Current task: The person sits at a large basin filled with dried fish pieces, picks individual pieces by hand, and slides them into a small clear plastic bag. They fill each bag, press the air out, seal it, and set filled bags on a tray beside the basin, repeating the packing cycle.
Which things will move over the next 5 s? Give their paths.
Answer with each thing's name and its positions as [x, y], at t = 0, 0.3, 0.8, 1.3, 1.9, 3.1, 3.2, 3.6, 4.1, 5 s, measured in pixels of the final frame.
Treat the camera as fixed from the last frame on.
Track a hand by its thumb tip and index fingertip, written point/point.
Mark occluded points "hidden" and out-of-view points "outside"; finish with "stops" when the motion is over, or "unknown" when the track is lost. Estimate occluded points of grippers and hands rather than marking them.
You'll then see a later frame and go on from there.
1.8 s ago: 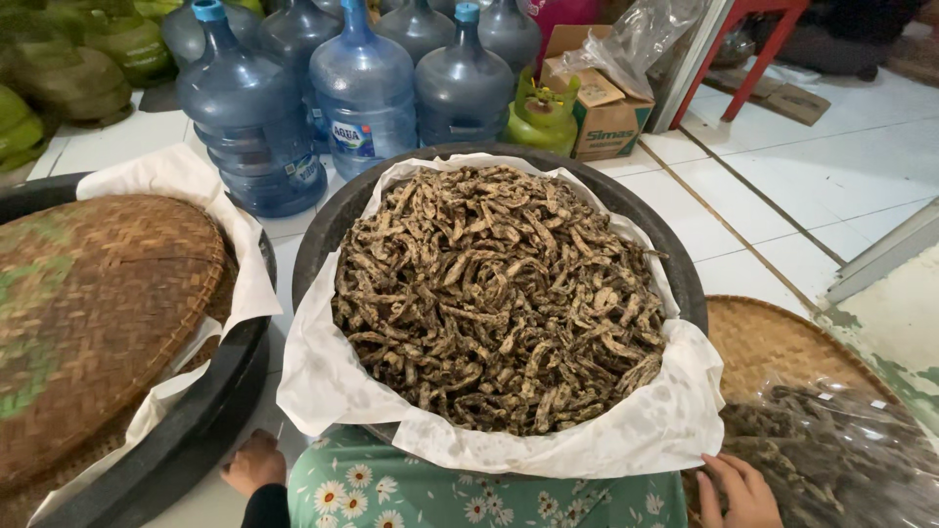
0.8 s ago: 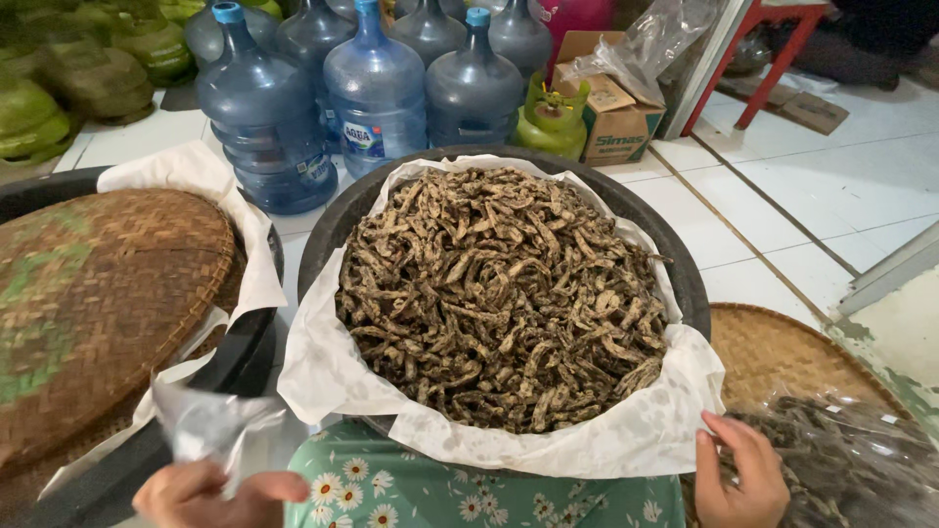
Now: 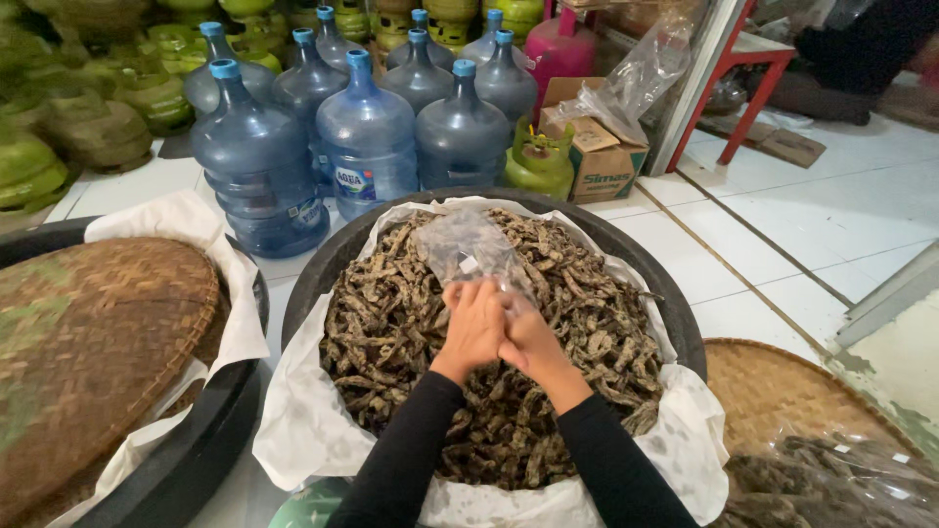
small clear plastic bag: [469, 255] [493, 251] [521, 266] [478, 289] [409, 262] [424, 262] [430, 264] [436, 264] [441, 273] [432, 267]
handful of dried fish pieces: hidden hidden hidden hidden hidden [521, 276] [536, 249] [468, 224] [475, 260] [439, 241]
left hand: [534, 362]/[509, 300] [493, 326]/[450, 268] [517, 310]/[523, 271] [477, 282]/[458, 243] [344, 259]/[373, 248] [348, 274]/[380, 267] [357, 275]/[385, 271] [364, 273]/[420, 261] [362, 275]/[419, 275] [373, 276]/[415, 258]
right hand: [485, 325]/[480, 309] [489, 315]/[497, 271] [497, 290]/[524, 245] [471, 314]/[467, 273] [498, 360]/[448, 334] [527, 286]/[518, 260] [557, 260]/[545, 230] [495, 268]/[479, 234] [519, 289]/[519, 281] [458, 259]/[435, 240]

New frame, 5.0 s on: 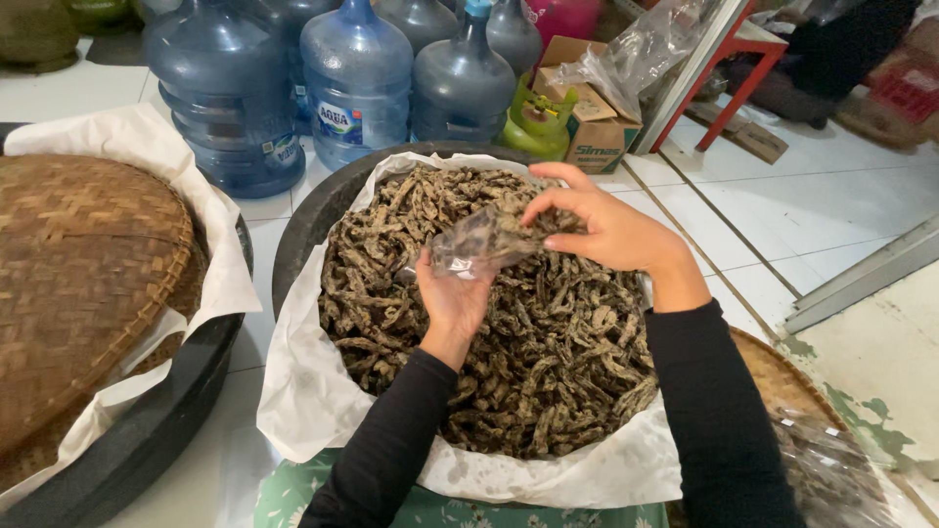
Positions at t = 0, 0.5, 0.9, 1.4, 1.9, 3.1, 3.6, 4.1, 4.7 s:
small clear plastic bag: [484, 243] [479, 235] [482, 241] [472, 261] [497, 263] [444, 225] [450, 239] [500, 257] [516, 266]
handful of dried fish pieces: [531, 223] [480, 239] [478, 244] [471, 261] [493, 262] [439, 231] [435, 242] hidden hidden
small dried fish piece: hidden hidden hidden hidden hidden hidden [520, 268] [532, 260] [549, 268]
left hand: [423, 247]/[463, 231] [423, 252]/[460, 228] [415, 247]/[468, 232] [417, 248]/[451, 231] [447, 252]/[470, 239] [388, 252]/[414, 230] [393, 253]/[417, 226] [443, 258]/[470, 237] [459, 262]/[491, 244]
right hand: [548, 244]/[529, 222] [525, 217]/[524, 195] [523, 217]/[522, 192] [540, 302]/[524, 277] [540, 303]/[525, 284] [482, 357]/[450, 334] [541, 280]/[533, 256] [574, 278]/[565, 252] [574, 271]/[585, 263]

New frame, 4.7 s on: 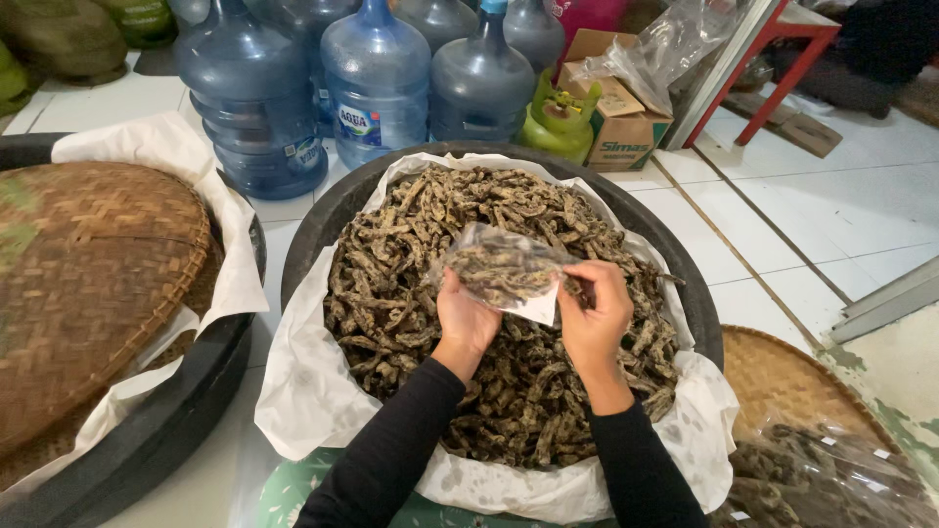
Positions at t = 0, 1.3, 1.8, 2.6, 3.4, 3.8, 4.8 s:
small clear plastic bag: [502, 270] [502, 272] [490, 267] [492, 274] [495, 272] [466, 259] [472, 265]
small dried fish piece: [531, 273] [547, 277] [549, 272] [562, 273] hidden hidden hidden
right hand: [558, 277]/[570, 268] [554, 290]/[560, 292] [547, 286]/[575, 283] [567, 291]/[584, 302] [551, 289]/[552, 275] [516, 305]/[522, 274] [521, 306]/[523, 271]

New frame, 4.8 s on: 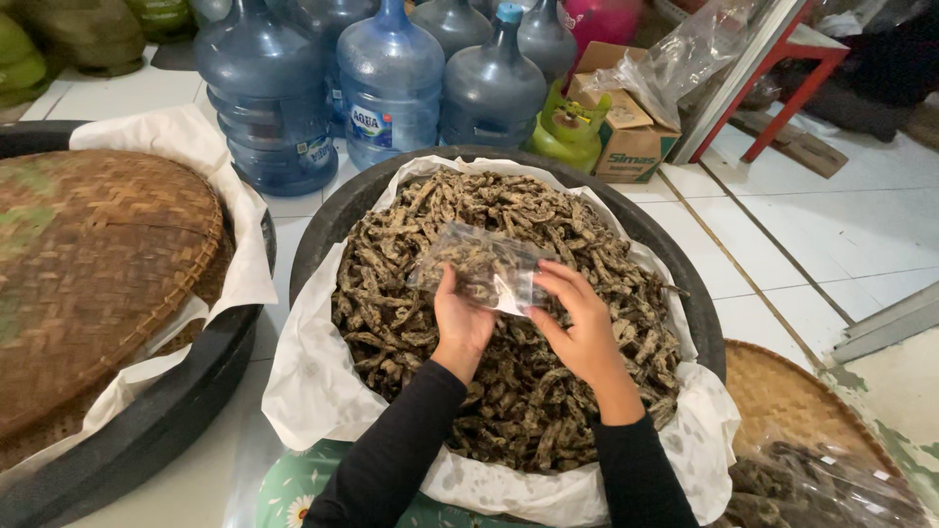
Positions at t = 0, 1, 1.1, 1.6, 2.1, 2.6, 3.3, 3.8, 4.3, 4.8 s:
small clear plastic bag: [481, 268] [478, 265] [457, 255] [441, 249] [491, 268] [451, 261] [465, 267] [478, 272] [450, 254] [492, 271]
left hand: [445, 263]/[473, 248] [443, 261]/[469, 244] [416, 258]/[441, 237] [397, 254]/[431, 234] [465, 258]/[499, 257] [398, 253]/[430, 232] [420, 260]/[457, 242] [435, 265]/[471, 246] [398, 256]/[434, 233] [452, 263]/[489, 248]
right hand: [529, 310]/[532, 276] [562, 285]/[554, 267] [548, 290]/[546, 272] [548, 280]/[566, 272] [518, 316]/[509, 294] [480, 346]/[483, 316] [519, 304]/[514, 290] [541, 293]/[539, 272] [509, 349]/[499, 338] [538, 297]/[539, 288]

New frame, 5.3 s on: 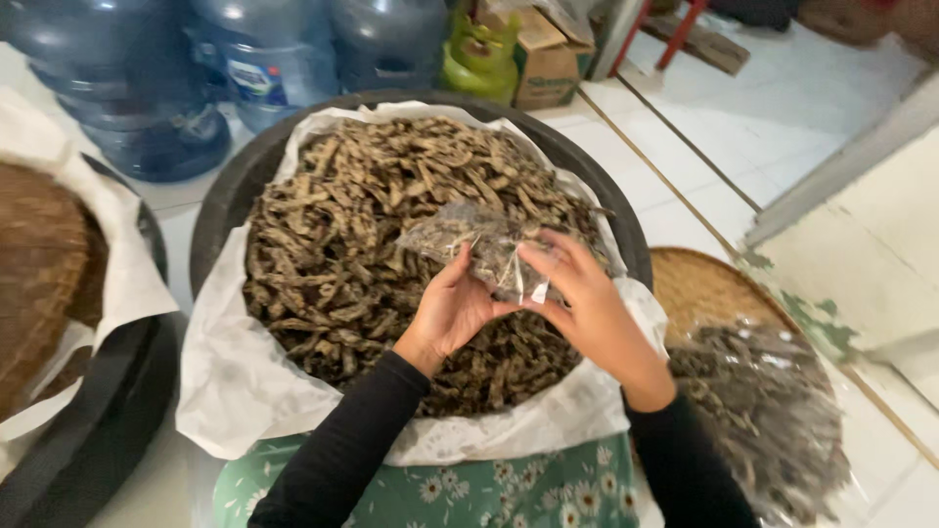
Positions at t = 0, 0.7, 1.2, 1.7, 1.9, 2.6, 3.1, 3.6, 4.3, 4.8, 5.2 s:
small clear plastic bag: [481, 252] [792, 405] [752, 389] [800, 420] [800, 420] hidden hidden hidden hidden hidden hidden
small clear plastic bag: hidden hidden hidden hidden hidden [458, 182] [522, 218] [476, 238] [403, 198] [521, 216] [399, 228]
right hand: [528, 303]/[522, 246] [760, 438]/[770, 395] [722, 401]/[721, 368] [750, 413]/[768, 384] [714, 375]/[730, 345] [550, 177]/[577, 139] [568, 185]/[590, 161] [546, 202]/[568, 182] [462, 228]/[465, 179] [494, 202]/[508, 157] [426, 264]/[410, 225]

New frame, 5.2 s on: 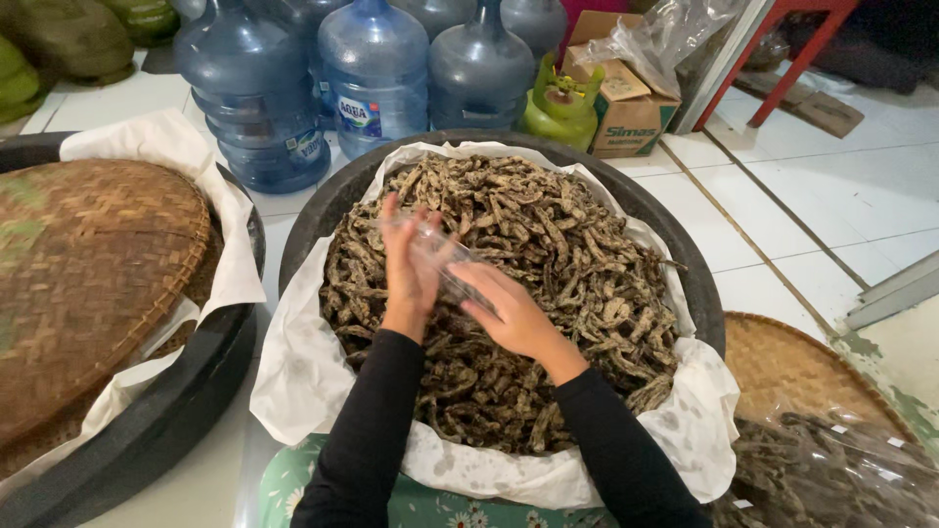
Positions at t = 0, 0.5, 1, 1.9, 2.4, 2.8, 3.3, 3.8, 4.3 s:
small clear plastic bag: [448, 264] [423, 234] [422, 231] [462, 239] [439, 217] [426, 255] [443, 267] [439, 251] [432, 244]
handful of dried fish pieces: hidden hidden [507, 214] [474, 201] [439, 131] [433, 264] [432, 296] [447, 262] [421, 261]
left hand: [410, 228]/[389, 200] [334, 233]/[366, 219] [338, 230]/[376, 229] [372, 240]/[442, 230] [350, 245]/[422, 219] [351, 236]/[404, 209] [375, 250]/[384, 231] [361, 240]/[383, 219] [405, 233]/[419, 222]
right hand: [468, 302]/[458, 262] [475, 226]/[518, 182] [520, 228]/[519, 199] [469, 224]/[444, 182] [443, 114]/[469, 98] [457, 252]/[456, 243] [439, 342]/[436, 308] [481, 316]/[480, 296] [437, 290]/[417, 259]

